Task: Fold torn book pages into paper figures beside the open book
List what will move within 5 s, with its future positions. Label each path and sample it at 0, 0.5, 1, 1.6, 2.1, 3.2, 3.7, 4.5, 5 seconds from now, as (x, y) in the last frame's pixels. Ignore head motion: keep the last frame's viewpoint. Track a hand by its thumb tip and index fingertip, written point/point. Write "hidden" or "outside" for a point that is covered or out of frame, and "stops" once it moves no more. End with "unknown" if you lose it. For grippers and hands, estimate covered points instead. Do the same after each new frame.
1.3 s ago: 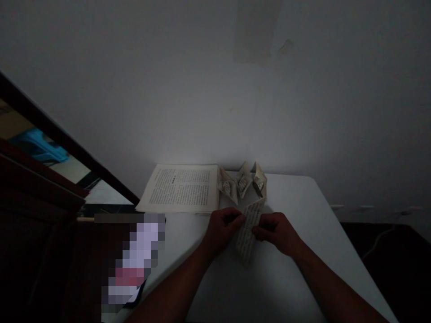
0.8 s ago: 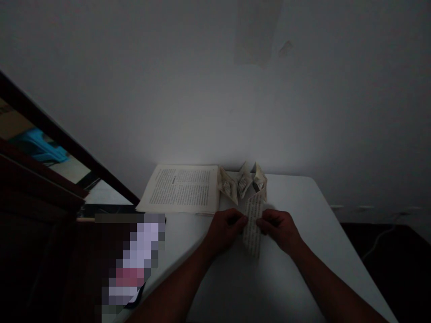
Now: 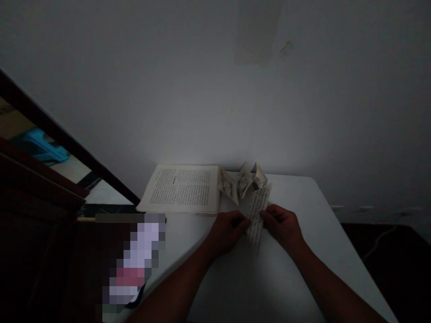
folded printed paper boat: (257, 218) (258, 217) (256, 220) (258, 221) (259, 218) (253, 235) (251, 240) (255, 253) (252, 242)
left hand: (250, 222)/(247, 230) (253, 228)/(247, 237) (259, 232)/(249, 240) (263, 242)/(258, 250) (266, 241)/(266, 250) (253, 224)/(236, 232) (251, 220)/(237, 232) (252, 223)/(250, 228) (251, 218)/(250, 227)
right hand: (261, 213)/(263, 220) (263, 211)/(265, 220) (259, 216)/(263, 226) (260, 215)/(263, 223) (261, 214)/(262, 221) (254, 226)/(261, 232) (254, 225)/(259, 231) (253, 224)/(251, 221) (259, 213)/(254, 211)

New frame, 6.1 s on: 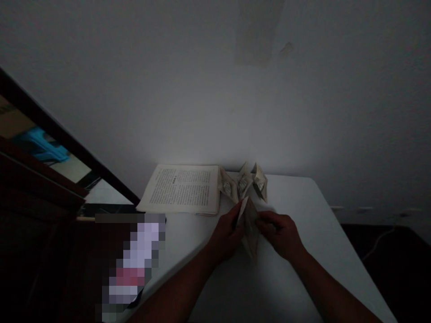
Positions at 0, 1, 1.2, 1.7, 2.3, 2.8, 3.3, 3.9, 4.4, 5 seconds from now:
folded printed paper boat: (248, 226) (255, 224) (258, 226) (257, 228) (248, 224) (249, 223) (250, 224) (244, 219) (246, 220) (247, 223)
left hand: (243, 229)/(250, 200) (252, 227)/(256, 220) (253, 219)/(264, 223) (251, 214)/(263, 221) (246, 213)/(257, 218) (245, 213)/(257, 222) (244, 213)/(254, 223) (237, 209)/(254, 215) (239, 212)/(252, 215) (239, 212)/(253, 214)
right hand: (257, 221)/(253, 221) (257, 224)/(257, 229) (253, 226)/(251, 222) (249, 224)/(247, 222) (254, 230)/(253, 216) (254, 226)/(249, 221) (255, 225)/(249, 224) (255, 225)/(254, 217) (259, 224)/(256, 219) (262, 222)/(258, 220)

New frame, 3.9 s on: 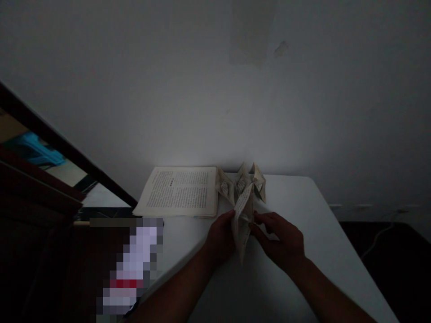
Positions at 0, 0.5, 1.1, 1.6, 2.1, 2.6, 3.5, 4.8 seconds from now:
folded printed paper boat: (243, 221) (244, 222) (246, 225) (248, 218) (237, 211) (231, 202) (278, 184) (272, 184)
left hand: (236, 211)/(253, 216) (237, 214)/(251, 217) (237, 214)/(252, 216) (246, 226)/(248, 214) (236, 215)/(239, 206) (227, 208)/(232, 202) (249, 226)/(243, 216) (249, 229)/(245, 225)
right hand: (254, 227)/(253, 218) (258, 226)/(255, 221) (261, 224)/(257, 222) (263, 224)/(258, 222) (256, 230)/(257, 229) (249, 240)/(253, 247) (281, 206)/(284, 210) (277, 208)/(278, 207)

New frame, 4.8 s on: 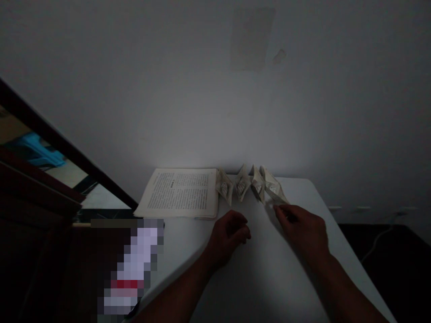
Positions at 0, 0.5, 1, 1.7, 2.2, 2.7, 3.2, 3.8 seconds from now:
left hand: (249, 230)/(245, 226) (214, 207)/(211, 209) (214, 214)/(207, 207) (210, 211)/(209, 211) (212, 216)/(209, 210) (209, 210)/(210, 213) (210, 210)/(210, 213) (204, 202)/(202, 206)
right hand: (276, 210)/(278, 208) (258, 222)/(258, 224) stops

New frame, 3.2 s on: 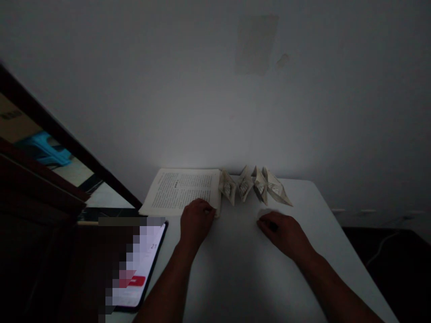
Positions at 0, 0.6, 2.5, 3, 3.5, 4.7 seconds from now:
torn printed book page: (183, 192) (182, 191) (254, 270) (271, 273) (274, 264) (269, 266)
left hand: (213, 210)/(212, 213) (207, 202)/(205, 205) unknown
right hand: (260, 223)/(259, 224) (260, 223)/(259, 224) (276, 267)/(253, 250) (278, 256)/(268, 241) (283, 247)/(274, 231) (271, 242)/(271, 220)

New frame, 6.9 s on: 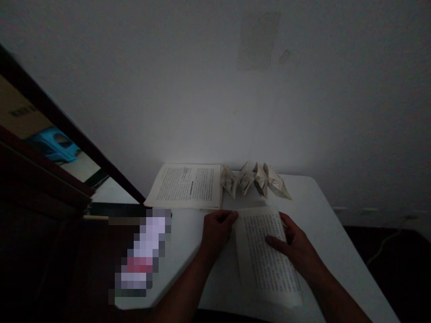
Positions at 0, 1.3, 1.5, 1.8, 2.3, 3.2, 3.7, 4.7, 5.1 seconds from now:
torn printed book page: (266, 255) (265, 255) (265, 255) (265, 254) (267, 249) (269, 245) stops
left hand: (237, 213)/(237, 218) (238, 210)/(238, 218) (238, 210)/(238, 217) (238, 210)/(239, 217) (246, 224)/(245, 230) (249, 229)/(247, 236) stops
right hand: (267, 236)/(269, 213) (266, 236)/(269, 215) (266, 236)/(269, 214) (266, 236)/(269, 214) (270, 232)/(275, 214) (274, 230)/(279, 214) stops

